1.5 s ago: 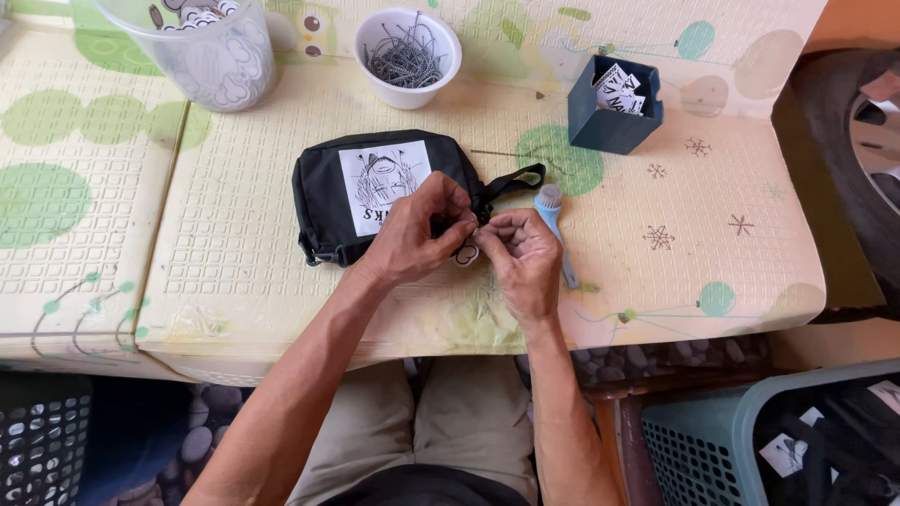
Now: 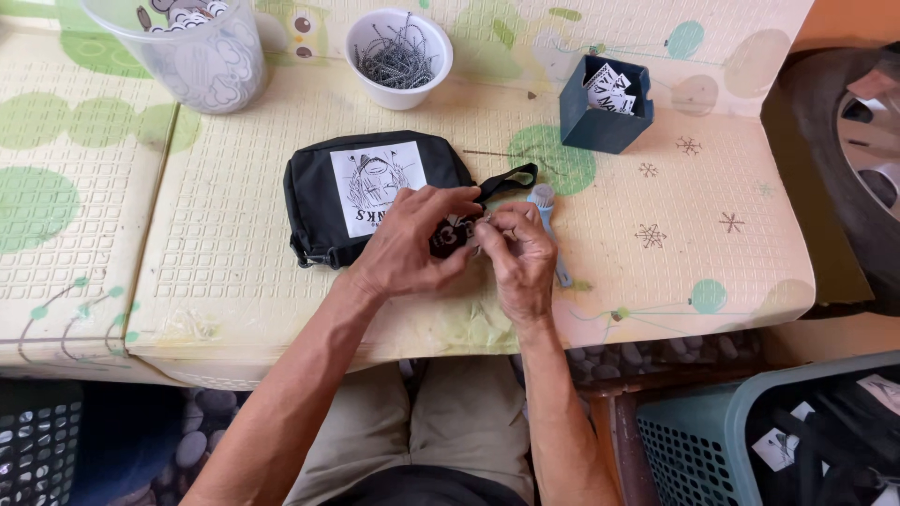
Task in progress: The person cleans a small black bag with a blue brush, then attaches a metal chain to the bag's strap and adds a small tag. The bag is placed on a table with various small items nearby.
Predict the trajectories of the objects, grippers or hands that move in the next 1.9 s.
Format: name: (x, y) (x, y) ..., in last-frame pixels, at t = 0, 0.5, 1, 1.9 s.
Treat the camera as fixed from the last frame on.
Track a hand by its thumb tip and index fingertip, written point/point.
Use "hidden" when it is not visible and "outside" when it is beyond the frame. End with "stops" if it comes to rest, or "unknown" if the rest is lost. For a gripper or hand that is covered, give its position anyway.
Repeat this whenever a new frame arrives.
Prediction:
skull-shaped paper tag: (453, 235) (454, 226) (451, 209) (467, 197)
left hand: (476, 251)/(481, 193) (467, 252)/(476, 219) (463, 235)/(470, 219) (459, 237)/(448, 206)

